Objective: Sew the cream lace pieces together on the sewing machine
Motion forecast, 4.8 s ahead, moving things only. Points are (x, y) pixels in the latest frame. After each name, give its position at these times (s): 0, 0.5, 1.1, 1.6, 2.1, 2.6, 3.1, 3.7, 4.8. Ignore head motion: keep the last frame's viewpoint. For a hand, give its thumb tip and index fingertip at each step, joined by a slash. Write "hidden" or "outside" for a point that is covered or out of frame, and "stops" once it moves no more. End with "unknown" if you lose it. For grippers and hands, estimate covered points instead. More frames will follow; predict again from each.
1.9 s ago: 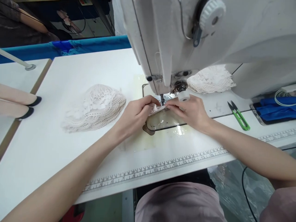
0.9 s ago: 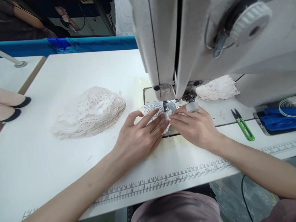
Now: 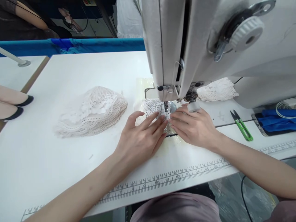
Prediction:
cream lace piece: (156, 112) (154, 108) (152, 104) (151, 103) (154, 104) (181, 113) (173, 117) (172, 114) (172, 109)
left hand: (164, 130)/(170, 122) (164, 129)/(171, 120) (163, 127)/(171, 118) (163, 124)/(170, 116) (157, 119)/(161, 109) (157, 122)/(168, 117) (160, 123)/(170, 119) (159, 124)/(168, 120) (157, 122)/(168, 118)
right hand: (173, 123)/(172, 122) (173, 121)/(171, 119) (172, 119)/(171, 116) (173, 118)/(171, 115) (169, 125)/(163, 121) (174, 125)/(170, 128) (174, 116)/(173, 110) (178, 118)/(171, 115) (182, 118)/(171, 119)

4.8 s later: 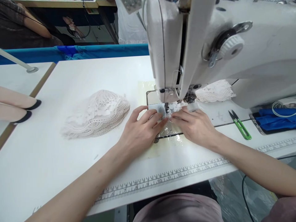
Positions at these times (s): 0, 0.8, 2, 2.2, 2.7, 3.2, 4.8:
cream lace piece: (173, 110) (173, 107) (172, 106) (173, 105) (170, 132) (146, 152) (106, 102)
left hand: (159, 123)/(169, 119) (157, 119)/(167, 116) (154, 115)/(162, 108) (153, 115)/(161, 107) (165, 136)/(167, 134) (135, 155)/(130, 153) (105, 133)/(111, 126)
right hand: (182, 118)/(172, 120) (181, 117)/(171, 116) (183, 115)/(171, 113) (183, 115)/(172, 112) (177, 143)/(168, 124) (160, 150)/(161, 148) (205, 113)/(196, 112)

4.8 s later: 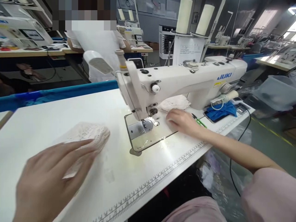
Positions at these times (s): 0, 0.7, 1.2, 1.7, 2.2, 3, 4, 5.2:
cream lace piece: (86, 136) (76, 147) stops
cream lace piece: (175, 102) (168, 104) (152, 143) (149, 159) (147, 151) (144, 153) (153, 143) (153, 138)
left hand: (89, 160)/(94, 153) (143, 139)/(145, 137) (144, 139)/(142, 140) (148, 141)/(145, 142) (140, 143)/(139, 151) (141, 145)/(149, 142) (148, 143)/(152, 135) (148, 139)/(149, 131)
right hand: (172, 120)/(166, 122) (170, 107)/(168, 110) (154, 154)/(157, 155) (150, 142)/(150, 143) (152, 141)/(148, 140) (154, 149)/(156, 155) (152, 132)/(151, 131) (152, 128)/(149, 125)

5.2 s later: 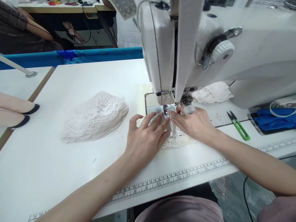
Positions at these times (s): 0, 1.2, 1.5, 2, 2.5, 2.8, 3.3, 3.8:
cream lace piece: (175, 132) (169, 116) (169, 117) (168, 123) (167, 120) (168, 118) (168, 116) (169, 113)
left hand: (167, 129)/(169, 119) (165, 125)/(162, 130) (168, 122)/(153, 134) (165, 138)/(171, 133) (164, 134)/(171, 128) (163, 128)/(169, 122) (164, 124)/(168, 119) (169, 119)/(170, 123)
right hand: (174, 117)/(170, 111) (179, 117)/(174, 118) (178, 116)/(171, 116) (178, 129)/(175, 133) (177, 125)/(174, 128) (177, 119)/(173, 122) (177, 116)/(169, 118) (173, 113)/(170, 116)

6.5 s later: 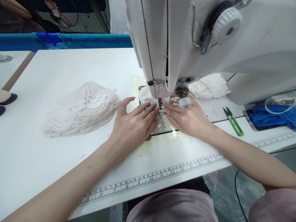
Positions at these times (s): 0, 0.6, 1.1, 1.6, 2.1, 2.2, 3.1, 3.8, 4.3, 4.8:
cream lace piece: (155, 100) (158, 100) (162, 127) (165, 126) (166, 126) (166, 125) (162, 115) (162, 114) (160, 112) (161, 109)
left hand: (157, 118)/(165, 111) (158, 118)/(161, 106) (153, 119)/(162, 114) (161, 126)/(164, 115) (161, 125)/(165, 116) (161, 125)/(165, 115) (158, 127)/(161, 124) (156, 129)/(168, 121) (156, 127)/(168, 118) (155, 125)/(164, 116)
right hand: (168, 114)/(163, 110) (172, 112)/(165, 111) (172, 119)/(162, 118) (177, 114)/(167, 112) (176, 114)/(166, 110) (176, 114)/(166, 111) (164, 138)/(165, 118) (171, 122)/(168, 126) (172, 122)/(166, 125) (171, 122)/(165, 122)

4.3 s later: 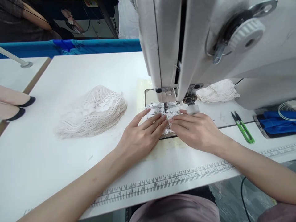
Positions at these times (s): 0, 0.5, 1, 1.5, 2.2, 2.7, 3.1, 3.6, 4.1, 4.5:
cream lace piece: (166, 116) (167, 113) (165, 110) (162, 108) (160, 108) (155, 102) (153, 100) (154, 121) (168, 150) (172, 152)
left hand: (161, 131)/(174, 123) (161, 129)/(170, 120) (163, 130)/(169, 120) (164, 128)/(169, 117) (163, 130)/(167, 120) (164, 125)/(168, 114) (164, 124)/(166, 111) (175, 162)/(172, 156) (157, 123)/(155, 124) (163, 133)/(164, 132)
right hand: (178, 126)/(172, 129) (177, 127)/(171, 126) (178, 127)/(169, 125) (180, 123)/(169, 121) (180, 120)/(171, 119) (180, 117)/(170, 115) (184, 115)/(176, 114) (170, 137)/(159, 137) (182, 138)/(175, 147) (174, 128)/(169, 122)

